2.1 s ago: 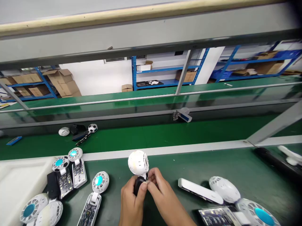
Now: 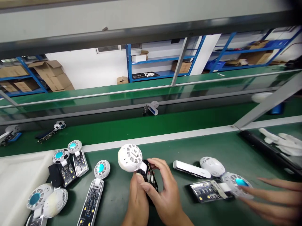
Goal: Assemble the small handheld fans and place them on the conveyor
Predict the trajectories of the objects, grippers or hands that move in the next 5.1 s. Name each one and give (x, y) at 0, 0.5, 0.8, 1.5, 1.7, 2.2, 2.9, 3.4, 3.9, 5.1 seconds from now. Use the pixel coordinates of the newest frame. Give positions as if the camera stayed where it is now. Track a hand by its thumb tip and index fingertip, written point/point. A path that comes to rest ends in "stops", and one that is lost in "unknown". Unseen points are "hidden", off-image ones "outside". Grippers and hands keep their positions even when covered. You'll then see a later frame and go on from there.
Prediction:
white-headed fan with black handle: (141, 169) (141, 173) (138, 169) (136, 166) (136, 165) (137, 163) (137, 163) (137, 162) (135, 164) (137, 157)
left hand: (138, 172)/(147, 168) (145, 164)/(145, 162) (139, 160)/(136, 155) (142, 156)/(132, 153) (142, 157)/(133, 154) (143, 155)/(133, 150) (143, 154)/(131, 149) (140, 154)/(133, 150) (137, 151)/(129, 148) (134, 162)/(133, 150)
right hand: (145, 181)/(148, 160) (150, 172)/(145, 162) (143, 168)/(141, 160) (146, 170)/(146, 168) (146, 172)/(147, 169) (146, 170)/(146, 168) (145, 169)/(145, 160) (140, 169)/(141, 161) (141, 171)/(141, 159) (147, 171)/(149, 154)

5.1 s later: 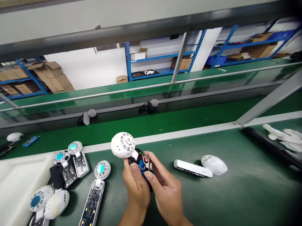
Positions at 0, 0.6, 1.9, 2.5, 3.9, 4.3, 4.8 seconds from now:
white-headed fan with black handle: (135, 159) (136, 167) (136, 180) (145, 150) (126, 122) stops
white fan with blue center: (96, 191) (96, 191) (96, 191) (96, 191) (152, 174) (151, 175) (140, 180)
left hand: (134, 164)/(133, 150) (131, 170)/(127, 153) (130, 188)/(129, 175) (111, 184)/(100, 172) (147, 187)/(146, 170) (145, 182)/(147, 168) (144, 175)/(144, 167)
right hand: (147, 172)/(149, 154) (148, 167)/(150, 151) (140, 179)/(134, 185) (149, 137)/(149, 140) (150, 172)/(149, 178) (149, 172)/(147, 175) (147, 181)/(146, 175)

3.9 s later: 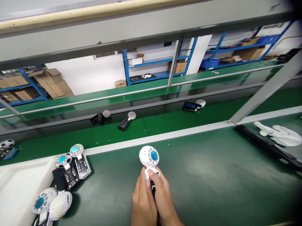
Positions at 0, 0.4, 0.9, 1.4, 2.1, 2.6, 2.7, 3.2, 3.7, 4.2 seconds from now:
white fan with blue center: (151, 171) (150, 171) (140, 176) (135, 173) (141, 174) (140, 173) (140, 173) (142, 178) (138, 173) (90, 129)
left hand: (146, 183)/(145, 168) (144, 178)/(146, 166) (143, 171)/(143, 164) (134, 167)/(139, 168) (143, 179)/(132, 162) (134, 181)/(133, 168) (134, 182)/(134, 168) (134, 178)/(134, 169) (129, 172)/(128, 164) (88, 159)/(84, 159)
right hand: (148, 167)/(148, 174) (148, 169)/(146, 171) (146, 177)/(145, 172) (148, 181)/(147, 194) (142, 164)/(144, 169) (141, 176)/(134, 173) (141, 174)/(134, 175) (140, 175)/(135, 180) (141, 167)/(139, 173) (128, 136)/(129, 133)

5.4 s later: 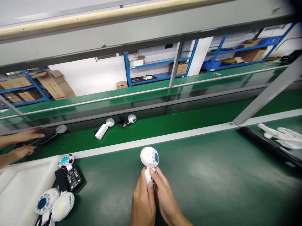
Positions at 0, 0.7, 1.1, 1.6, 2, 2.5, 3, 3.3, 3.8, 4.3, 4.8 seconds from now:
white fan with blue center: (151, 171) (149, 171) (150, 176) (143, 183) (143, 183) (143, 190) (142, 186) (146, 190) (142, 194) (145, 190) (142, 190)
left hand: (149, 183)/(147, 169) (145, 178)/(147, 166) (147, 175)/(150, 169) (145, 177)/(149, 184) (142, 176)/(149, 182) (142, 189)/(150, 183) unknown
right hand: (149, 168)/(146, 165) (149, 170)/(145, 166) (151, 180)/(151, 179) (149, 186)/(150, 195) (150, 191)/(149, 190) (158, 190)/(165, 170) (151, 193)/(162, 169) (144, 170)/(148, 168) (143, 186)/(137, 183) (145, 181)/(140, 186) (145, 181)/(139, 185)

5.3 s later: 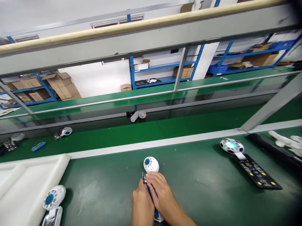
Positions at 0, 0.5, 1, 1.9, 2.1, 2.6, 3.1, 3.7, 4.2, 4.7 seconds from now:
white fan with blue center: (152, 185) (153, 175) (154, 171) (131, 124) stops
white fan with blue center: (52, 210) (52, 210) (52, 210) (109, 185) (138, 169) (148, 173) (150, 171) (152, 172) (147, 178) (143, 176)
left hand: (145, 184)/(150, 183) (145, 184)/(148, 181) (152, 187)/(149, 176) (111, 187)/(107, 191) (141, 181)/(134, 176) (144, 173)/(148, 166) (146, 180)/(144, 166) (147, 174)/(147, 164) (145, 169)/(150, 167) (143, 172)/(145, 167)
right hand: (151, 183)/(144, 182) (150, 180)/(148, 186) (156, 179)/(157, 169) (124, 167)/(127, 153) (136, 155)/(131, 159) (146, 160)/(141, 160) (145, 163)/(144, 163) (149, 167)/(148, 166) (149, 173)/(141, 162) (149, 177)/(150, 185)

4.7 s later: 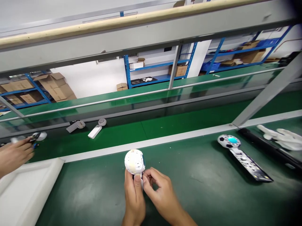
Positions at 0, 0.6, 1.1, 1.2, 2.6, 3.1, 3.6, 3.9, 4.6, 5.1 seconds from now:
white fan with blue center: (137, 177) (141, 180) (145, 183) (138, 175) (142, 180) (144, 185) (143, 183) (144, 183) stops
left hand: (136, 173)/(139, 167) (140, 178)/(140, 169) (140, 181)/(139, 168) (137, 177)/(138, 167) (136, 186)/(135, 172) (134, 183)/(134, 172) (135, 183)/(134, 172) (137, 182)/(134, 171) (141, 177)/(142, 177) (141, 180)/(145, 185)
right hand: (143, 177)/(144, 185) (149, 183)/(148, 187) (156, 173)/(152, 175) (153, 180)/(150, 180) (142, 179)/(136, 182) (144, 181)/(137, 182) (142, 179)/(136, 179) (143, 179)/(137, 179) (147, 178)/(140, 180) (149, 183)/(143, 186)

